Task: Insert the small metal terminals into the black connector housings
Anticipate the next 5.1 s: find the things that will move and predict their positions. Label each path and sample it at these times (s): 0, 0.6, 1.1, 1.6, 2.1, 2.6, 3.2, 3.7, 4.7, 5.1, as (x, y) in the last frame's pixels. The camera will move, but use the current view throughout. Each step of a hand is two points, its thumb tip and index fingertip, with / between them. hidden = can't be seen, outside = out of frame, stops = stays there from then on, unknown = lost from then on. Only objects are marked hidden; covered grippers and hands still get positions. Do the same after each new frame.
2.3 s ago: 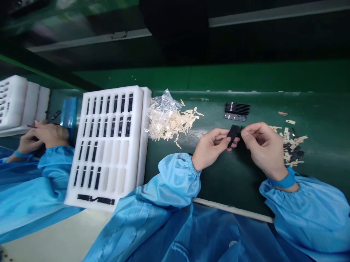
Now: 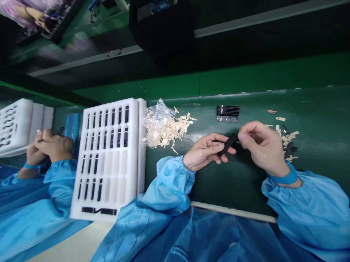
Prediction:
black connector housing: (227, 145) (230, 143) (225, 146) (232, 150) (225, 143) (219, 143) (293, 75) stops
black connector housing: (227, 119) (227, 119) (227, 119) (227, 119) (227, 119) (227, 119) (224, 119) (218, 130) (216, 131) (217, 135)
left hand: (225, 146)/(227, 141) (225, 145)/(227, 140) (225, 146)/(226, 141) (226, 150)/(227, 147) (225, 143)/(225, 139) (227, 141)/(225, 138) (221, 133)/(224, 135) (214, 133)/(219, 126) (217, 132)/(223, 132) (223, 138)/(221, 135)
right hand: (238, 134)/(241, 137) (237, 132)/(241, 136) (232, 135)/(224, 135) (239, 131)/(229, 146) (224, 142)/(220, 133) (230, 133)/(226, 136) (233, 128)/(231, 122) (229, 136)/(226, 132) (270, 123)/(270, 125) (238, 130)/(241, 128)

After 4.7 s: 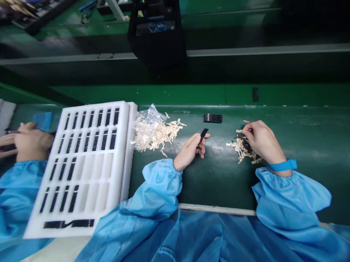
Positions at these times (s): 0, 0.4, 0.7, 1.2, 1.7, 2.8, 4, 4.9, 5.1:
black connector housing: (203, 135) (203, 140) (201, 140) (197, 138) (199, 140) (176, 128) (199, 137) (202, 137) (204, 138)
small flat terminal strip: hidden (219, 134) (210, 138) (208, 141) (210, 140) (210, 134) (226, 133) (214, 140) (214, 139)
left hand: (203, 136)/(209, 137) (208, 141)/(207, 139) (208, 143)/(208, 140) (199, 140)/(199, 141) (205, 142)/(207, 137) (186, 126)/(187, 128) (207, 138)/(206, 141) (208, 145)/(205, 136) (206, 142)/(208, 137)
right hand: (245, 131)/(245, 132) (221, 135)/(223, 134) (211, 140)/(214, 137) (210, 141)/(214, 139) (210, 142)/(211, 139) (215, 136)/(213, 135) (228, 130)/(225, 129) (212, 140)/(216, 142) (213, 141)/(216, 141)

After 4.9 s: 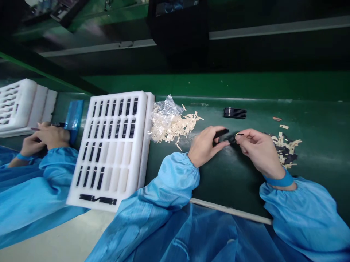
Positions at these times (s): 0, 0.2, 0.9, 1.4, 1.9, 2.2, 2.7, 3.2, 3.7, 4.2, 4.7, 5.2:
black connector housing: (221, 133) (224, 134) (229, 136) (229, 136) (229, 137) (229, 137) (229, 138) (227, 136) (227, 137) (228, 138) (228, 139) (231, 140)
left hand: (228, 142)/(224, 131) (225, 139)/(227, 133) (231, 142)/(230, 136) (232, 142)/(230, 137) (232, 142)/(230, 137) (232, 142)/(230, 137) (234, 143)/(228, 140) (231, 139)/(226, 139) (229, 144)/(228, 136) (230, 145)/(227, 139) (227, 144)/(230, 137) (231, 145)/(227, 139)
right hand: (233, 137)/(236, 139) (233, 138)/(237, 138) (232, 139)/(235, 140) (232, 139)/(235, 140) (232, 139)/(234, 140) (232, 139)/(234, 140) (233, 141)/(235, 143) (242, 135)/(249, 129) (234, 138)/(234, 135) (235, 140)/(237, 143) (235, 141)/(238, 142) (242, 134)/(244, 131)

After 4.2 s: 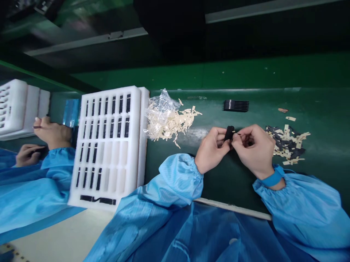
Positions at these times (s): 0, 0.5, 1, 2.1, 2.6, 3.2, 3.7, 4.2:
right hand: (236, 136)/(239, 139) (236, 136)/(240, 138) (244, 129)/(246, 125) (238, 138)/(238, 137) (240, 134)/(241, 133) (245, 131)/(247, 134) (244, 130)/(246, 133) (247, 131)/(238, 129)

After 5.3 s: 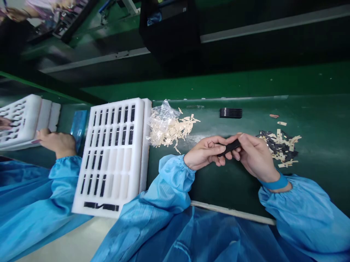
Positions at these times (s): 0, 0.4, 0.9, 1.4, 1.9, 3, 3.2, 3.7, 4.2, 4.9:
black connector housing: (230, 147) (224, 140) (226, 142) (259, 104) (286, 70) (286, 70) (286, 70) (286, 70) (286, 70) hidden
black connector housing: hidden hidden hidden hidden (230, 115) (226, 136) (226, 135) (223, 153) (221, 154) (219, 157)
small flat terminal strip: hidden hidden hidden hidden hidden (251, 145) (252, 136) (228, 137) (226, 141) (228, 141)
left hand: (227, 149)/(229, 145) (226, 143)/(228, 139) (229, 144)/(228, 140) (226, 136)/(227, 137) (228, 140)/(229, 140) (224, 137)/(223, 137) (224, 137)/(225, 135) (225, 142)/(227, 142) (224, 143)/(228, 143) (222, 142)/(224, 136)
right hand: (240, 137)/(227, 142) (231, 141)/(227, 132) (234, 137)/(229, 136) (261, 120)/(260, 116) (237, 118)/(235, 118) (251, 142)/(258, 145) (253, 137)/(258, 141) (229, 141)/(232, 141) (227, 143)/(228, 143) (230, 142)/(230, 142)

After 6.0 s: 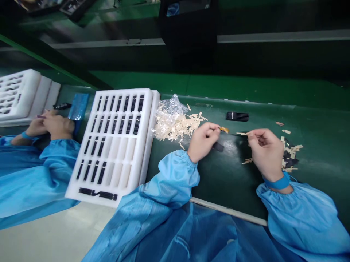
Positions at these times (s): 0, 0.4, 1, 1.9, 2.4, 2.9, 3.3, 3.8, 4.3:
black connector housing: (218, 146) (218, 148) (219, 147) (221, 144) (233, 138) stops
small flat terminal strip: (241, 134) (228, 140) (252, 136) (245, 134) (243, 136) (240, 138) stops
left hand: (219, 130)/(219, 131) (225, 130)/(222, 132) (217, 127)/(217, 127) (225, 134)/(226, 136) (228, 139)/(232, 134) (234, 146)/(236, 138) stops
right hand: (247, 135)/(246, 137) (233, 140)/(235, 143) (257, 129)/(251, 137) (244, 137)/(248, 139) (238, 137)/(244, 141) (237, 140)/(242, 143) stops

